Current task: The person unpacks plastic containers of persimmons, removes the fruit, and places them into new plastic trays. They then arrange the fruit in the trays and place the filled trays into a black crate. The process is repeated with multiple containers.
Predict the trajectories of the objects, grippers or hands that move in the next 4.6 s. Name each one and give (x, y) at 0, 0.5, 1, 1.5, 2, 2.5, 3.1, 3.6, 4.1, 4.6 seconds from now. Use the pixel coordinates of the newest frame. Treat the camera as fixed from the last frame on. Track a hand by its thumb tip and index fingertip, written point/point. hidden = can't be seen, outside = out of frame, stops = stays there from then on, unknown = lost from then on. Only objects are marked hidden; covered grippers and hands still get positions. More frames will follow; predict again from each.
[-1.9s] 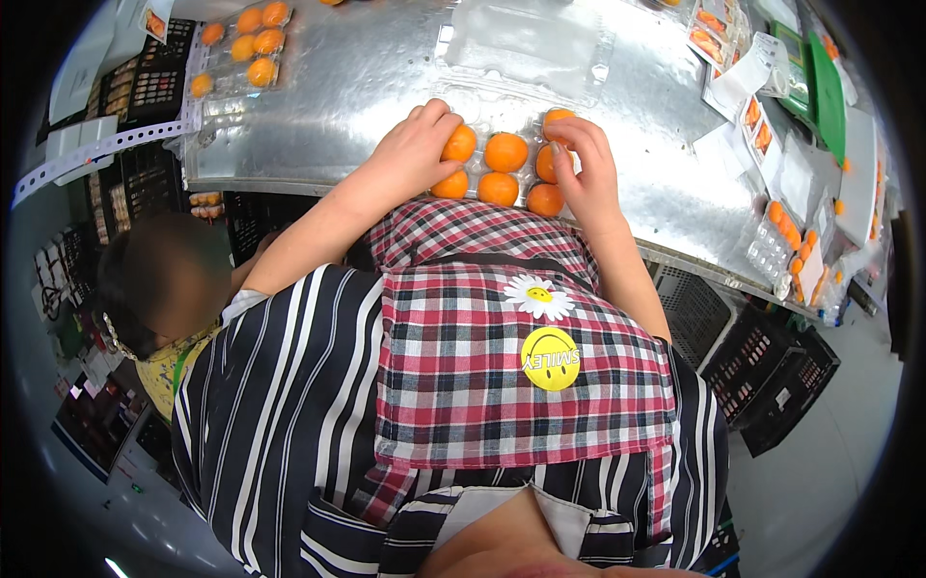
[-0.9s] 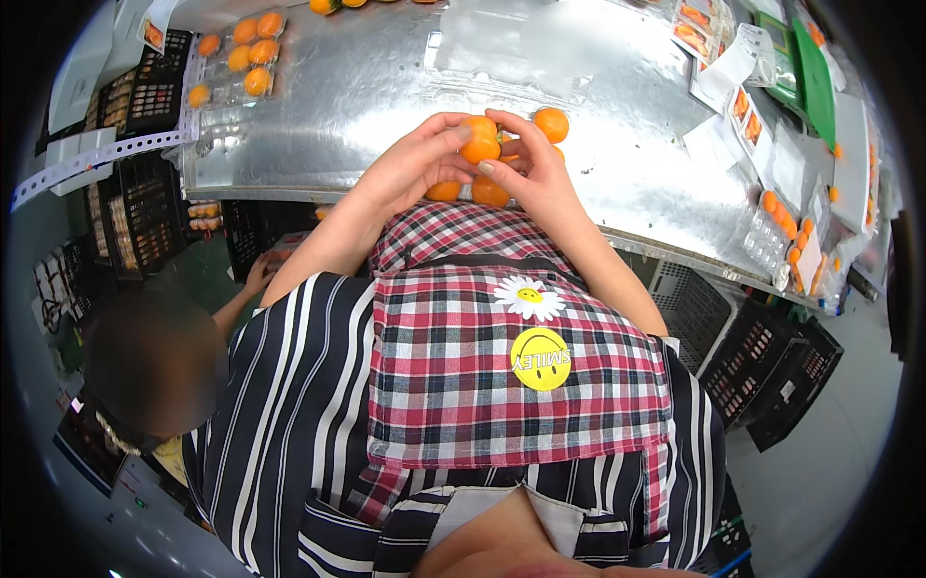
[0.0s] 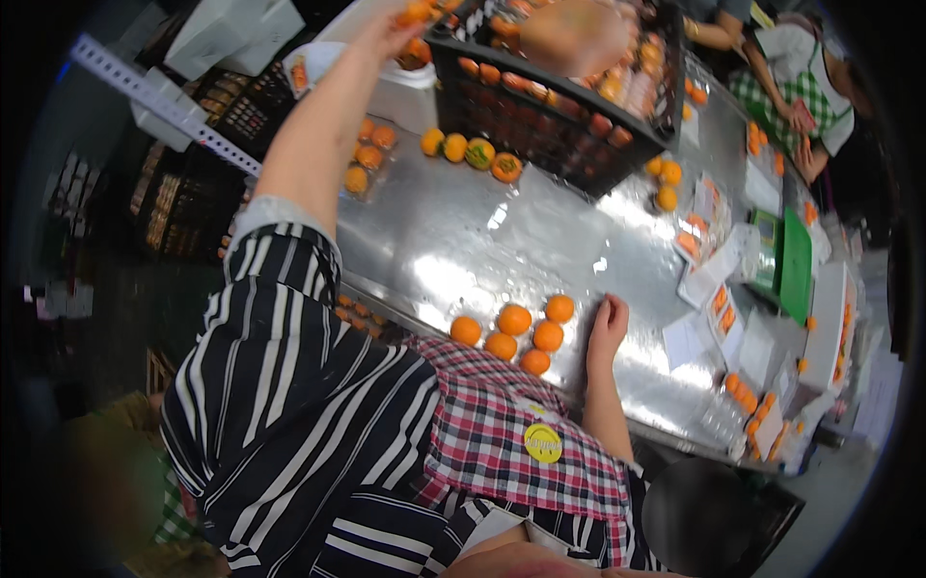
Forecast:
orange persimmon: (514, 319) (514, 319) (515, 319) (533, 310) (523, 294) (539, 298) (525, 299) (529, 309) (532, 313) (527, 325)
left hand: (401, 11)/(408, 13) (395, 153)/(399, 162) (465, 327)/(478, 306) (513, 317)/(528, 289) (514, 310)/(531, 263) (523, 315)/(543, 274) (524, 318)/(541, 281) (525, 330)/(548, 295) (527, 336)/(546, 295) (525, 338)/(541, 307)
right hand: (605, 304)/(605, 298) (583, 311)/(585, 300) (513, 329)/(526, 300) (527, 327)/(547, 297) (537, 321)/(555, 287) (539, 320)/(551, 284) (543, 320)/(540, 286) (540, 319)/(540, 290) (560, 305)/(533, 293) (540, 317)/(526, 304)

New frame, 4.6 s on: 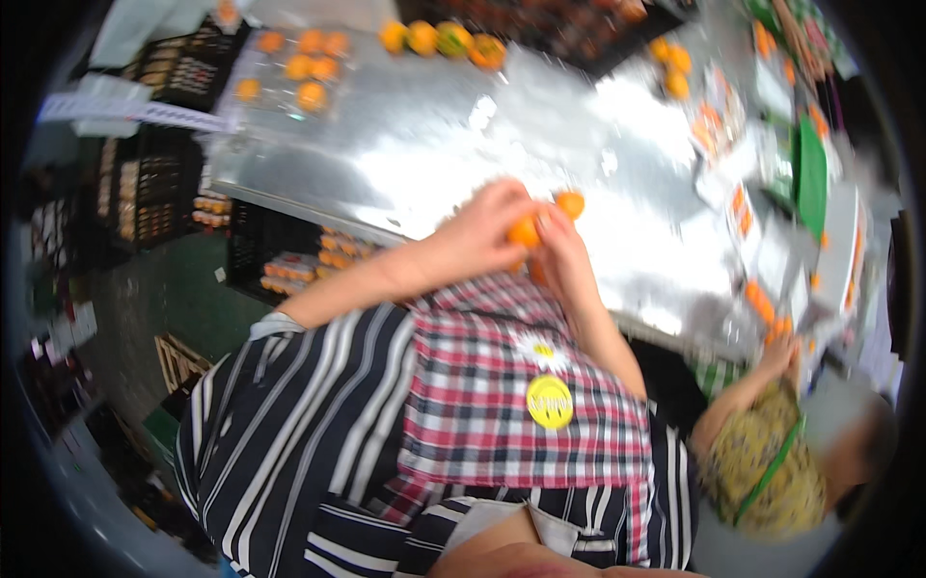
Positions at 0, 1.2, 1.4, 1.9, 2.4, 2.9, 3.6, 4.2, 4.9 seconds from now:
orange persimmon: (463, 241) (463, 241) (463, 241) (459, 239) (478, 212) (497, 214) (500, 211) (367, 39) hidden
left hand: (526, 247)/(542, 208) outside (426, 179)/(440, 150) (451, 251)/(472, 219) (462, 191)/(487, 206) (482, 199)/(496, 211) (487, 216)/(494, 216) (365, 51)/(366, 35) outside
right hand: (542, 219)/(523, 203) (640, 215)/(648, 204) (642, 213)/(649, 204) (641, 209)/(645, 203) (644, 210)/(647, 203) (488, 239)/(501, 183) (504, 229)/(509, 194) (630, 194)/(632, 177) (638, 219)/(647, 208)

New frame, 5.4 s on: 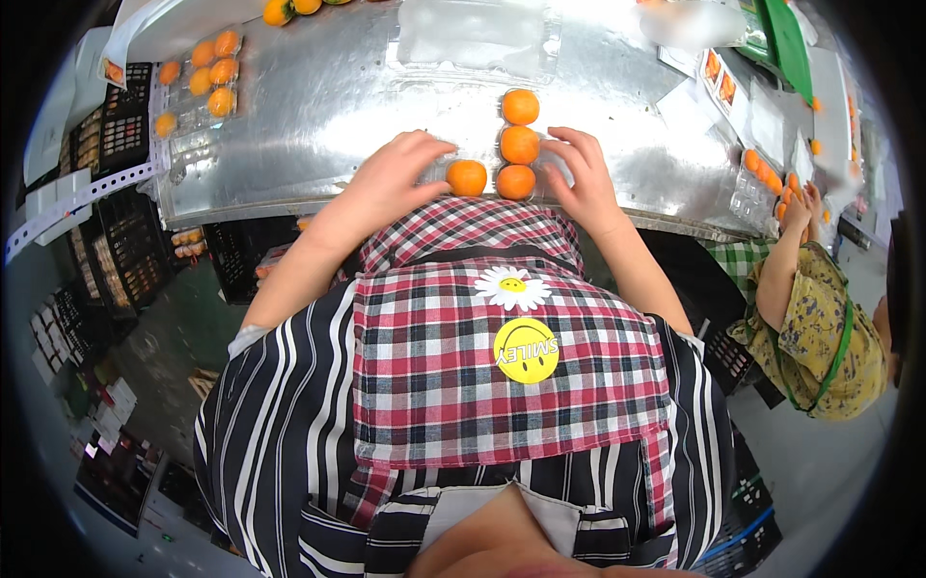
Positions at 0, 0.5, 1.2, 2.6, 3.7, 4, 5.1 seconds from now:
orange persimmon: (466, 178) (463, 174) (451, 129) (430, 176) (425, 204) (418, 207) (337, 162)
orange persimmon: (515, 181) (515, 181) (515, 181) (505, 168) (445, 163) (432, 169) (325, 109)
orange persimmon: (519, 144) (519, 144) (519, 144) (519, 144) (511, 130) (518, 126) (542, 109)
left hand: (440, 182)/(450, 148) (453, 189)/(470, 153) (420, 127)/(457, 107) (427, 143)/(451, 151) (413, 169)/(450, 147) (398, 179)/(445, 151) (302, 134)/(344, 93)
right hand: (553, 165)/(551, 140) (562, 169)/(560, 151) (537, 161)/(532, 138) (524, 179)/(501, 159) (521, 153)/(514, 116) (520, 145)/(525, 108) (569, 102)/(543, 86)

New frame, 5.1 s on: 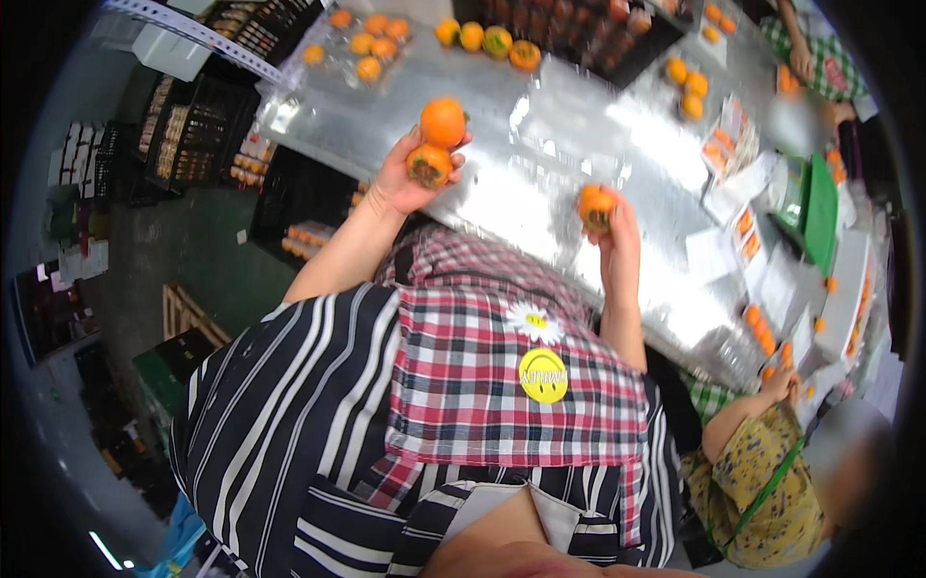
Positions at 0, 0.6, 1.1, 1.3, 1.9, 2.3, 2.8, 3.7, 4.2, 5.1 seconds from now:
orange persimmon: (428, 166) outside hidden hidden hidden hidden hidden hidden hidden hidden
orange persimmon: (443, 123) outside hidden hidden hidden hidden hidden hidden hidden hidden
orange persimmon: (596, 208) (637, 249) (617, 242) (583, 210) (549, 171) (501, 59) outside hidden hidden hidden
orange persimmon: (589, 194) (589, 194) (589, 194) (589, 194) (589, 194) (589, 194) (589, 194) (589, 194) (639, 206) (623, 183)
left hand: (416, 130)/(460, 121) outside outside (514, 58)/(528, 38) (541, 200)/(553, 149) (499, 72)/(500, 37) outside (454, 48)/(466, 40) (561, 172)/(570, 166) (592, 203)/(607, 163)
right hand: (618, 211)/(604, 192) (657, 252)/(640, 229) (643, 243)/(622, 222) (605, 215)/(587, 194) (541, 203)/(564, 147) (559, 214)/(602, 167) (640, 273)/(671, 256) (633, 260)/(661, 238) (614, 223)/(634, 194) (601, 211)/(621, 175)

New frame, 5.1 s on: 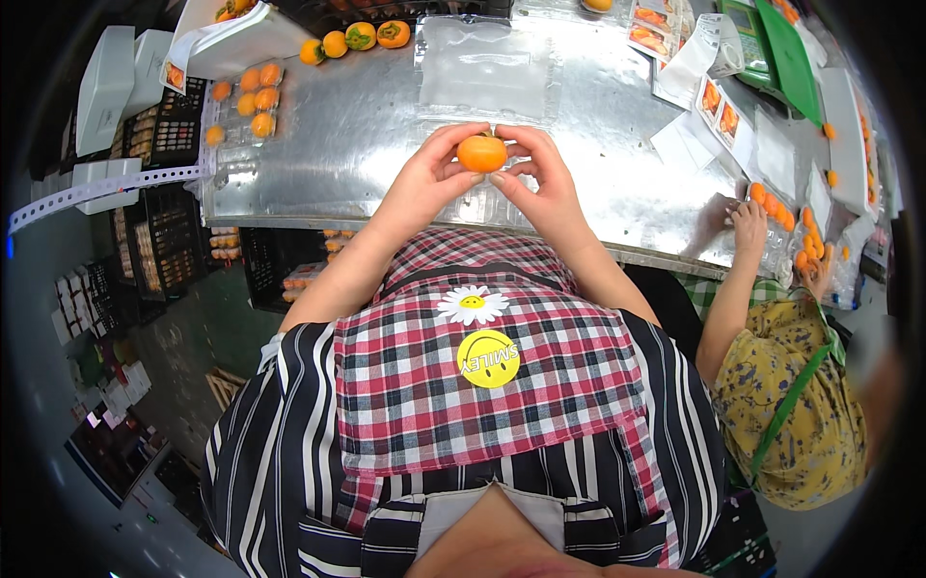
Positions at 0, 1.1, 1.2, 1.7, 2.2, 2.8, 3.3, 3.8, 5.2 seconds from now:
orange persimmon: (482, 153) (477, 163) (466, 164) (195, 28) hidden hidden hidden hidden hidden
clear plastic clamshell container with white liner: (479, 133) (479, 133) (479, 133) (479, 133) (479, 133) (479, 133) (543, 137) (393, 227) (370, 271)
left hand: (482, 174)/(485, 126) (467, 157)/(487, 162) (467, 159)/(484, 155) (181, 29)/(197, 18) outside (429, 158)/(428, 149) (458, 201)/(458, 175) (337, 237)/(359, 221) (385, 295)/(401, 281)
right hand: (496, 177)/(501, 133) (486, 181)/(493, 149) (485, 181)/(487, 146) (569, 165)/(571, 147) (606, 221)/(606, 207) (596, 115)/(607, 112) (607, 122)/(598, 126) (462, 138)/(454, 135) (453, 238)/(464, 205)

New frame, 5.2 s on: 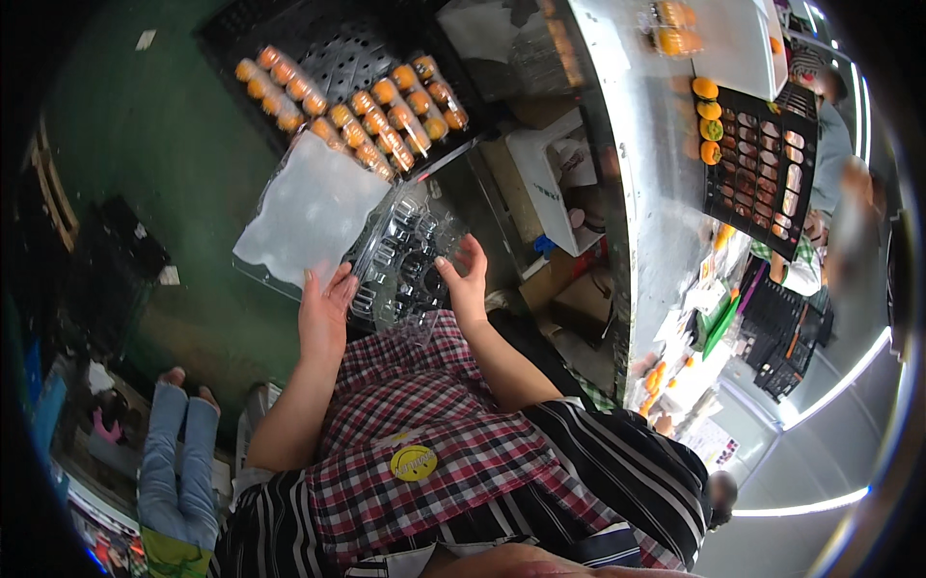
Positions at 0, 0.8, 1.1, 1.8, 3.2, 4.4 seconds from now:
clear plastic clamshell container with white liner: (362, 246) (339, 108) (321, 134) (429, 93) (459, 57) (455, 39)
left hand: (306, 272)/(332, 263) (284, 153)/(299, 144) (270, 199)/(288, 188) (385, 109)/(391, 111) (358, 348)/(349, 332) (352, 333)/(341, 317)
right hand: (437, 262)/(468, 236) (518, 91)/(509, 92) (519, 55)/(514, 56) (574, 202)/(536, 186) (475, 88)/(466, 105) (446, 85)/(467, 58)

